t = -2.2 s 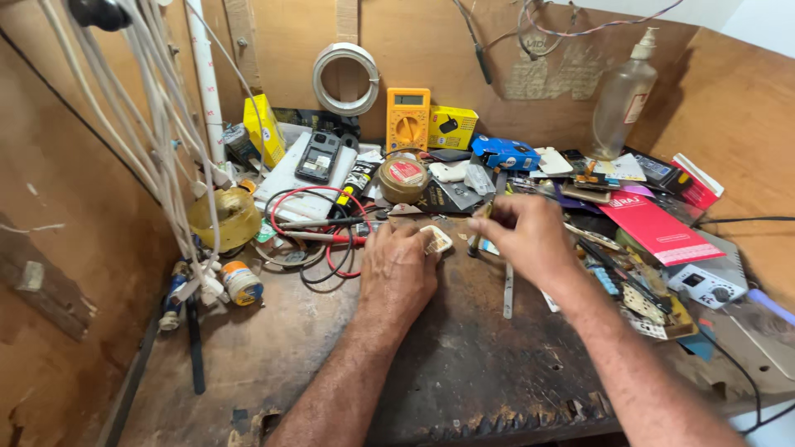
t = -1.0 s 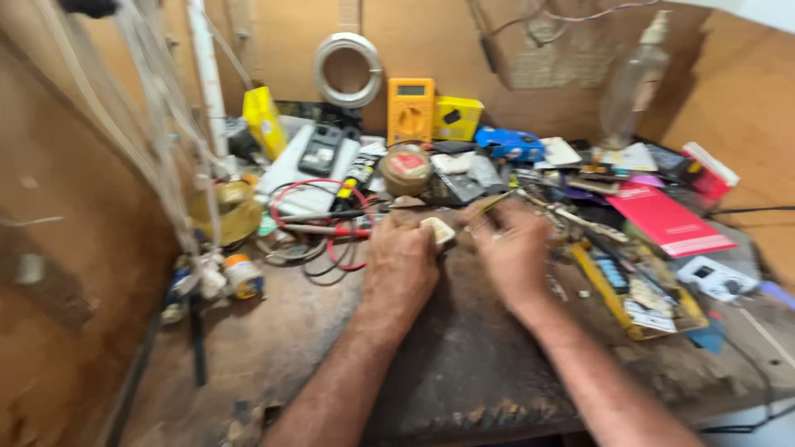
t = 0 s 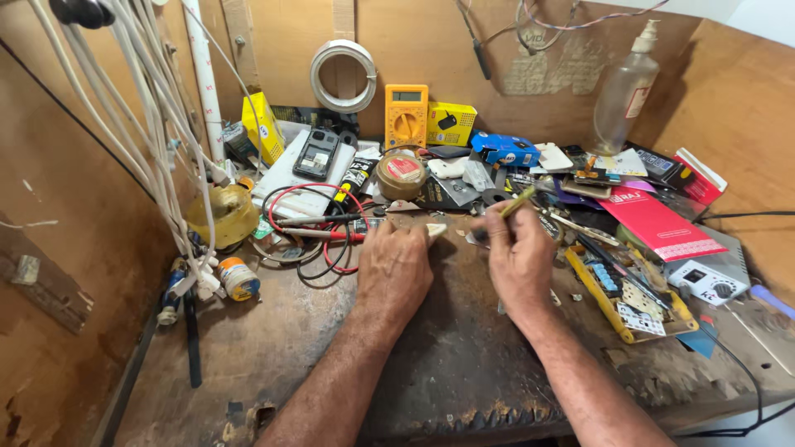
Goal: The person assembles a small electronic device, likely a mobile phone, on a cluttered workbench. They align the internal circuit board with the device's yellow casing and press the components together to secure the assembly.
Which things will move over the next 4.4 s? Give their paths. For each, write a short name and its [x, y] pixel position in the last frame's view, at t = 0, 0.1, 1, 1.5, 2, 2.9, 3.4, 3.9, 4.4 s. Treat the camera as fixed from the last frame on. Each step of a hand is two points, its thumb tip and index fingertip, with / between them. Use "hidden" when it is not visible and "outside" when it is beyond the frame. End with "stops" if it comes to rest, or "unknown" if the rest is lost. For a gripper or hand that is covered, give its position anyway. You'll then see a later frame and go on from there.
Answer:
yellow-green mobile phone with circuit board: [427, 231] [426, 229] [430, 231] [431, 233] [436, 237] [441, 238] [443, 229] [430, 237] [381, 239]
small screwdriver with yellowish handle: [511, 207] [487, 199] [459, 207] [458, 235] [468, 241] [475, 245] [472, 242] [473, 249] [462, 241]
left hand: [421, 243]/[419, 241] [425, 239]/[420, 237] [415, 250]/[421, 244] [420, 247]/[425, 238] [417, 242]/[435, 229] [418, 238]/[441, 222] [418, 233]/[437, 217] [451, 237]/[448, 226] [451, 237]/[443, 233]
right hand: [489, 210]/[486, 214] [489, 216]/[485, 221] [472, 247]/[468, 233] [468, 245]/[472, 226] [450, 245]/[458, 234] [452, 242]/[460, 231] [450, 243]/[457, 228] [450, 245]/[459, 235] [449, 250]/[453, 236]

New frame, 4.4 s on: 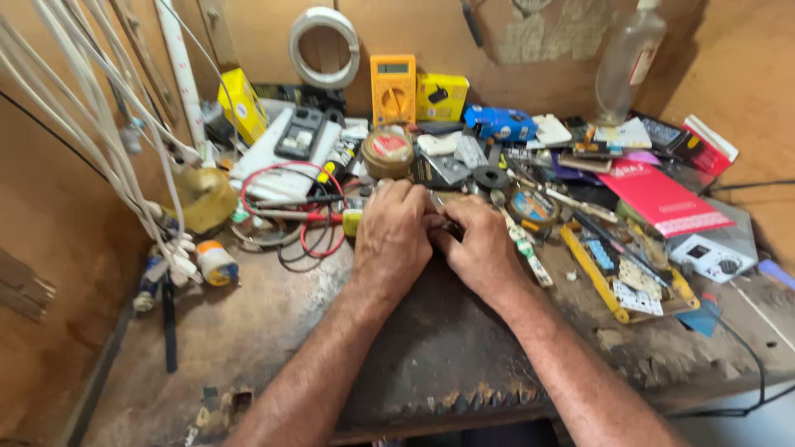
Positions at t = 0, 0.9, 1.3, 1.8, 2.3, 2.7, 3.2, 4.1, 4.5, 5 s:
yellow-green mobile phone with circuit board: [360, 221] [423, 209] [421, 213] [426, 218] [425, 206] [427, 213] [419, 202] [423, 204] stops
left hand: [434, 217]/[426, 212] [407, 209]/[414, 187] [401, 212]/[402, 199] [414, 207]/[414, 196] [403, 197]/[402, 183] [423, 211]/[392, 179] [421, 212]/[403, 181] [421, 221]/[415, 192] [413, 211]/[407, 208] [404, 217]/[406, 204]
right hand: [434, 231]/[437, 216] [438, 214]/[445, 201] [436, 211]/[443, 199] [421, 231]/[430, 199] [415, 234]/[435, 192] [419, 247]/[436, 202] [419, 242]/[431, 201] [421, 255]/[432, 195] [424, 244]/[434, 213] [422, 244]/[433, 211]

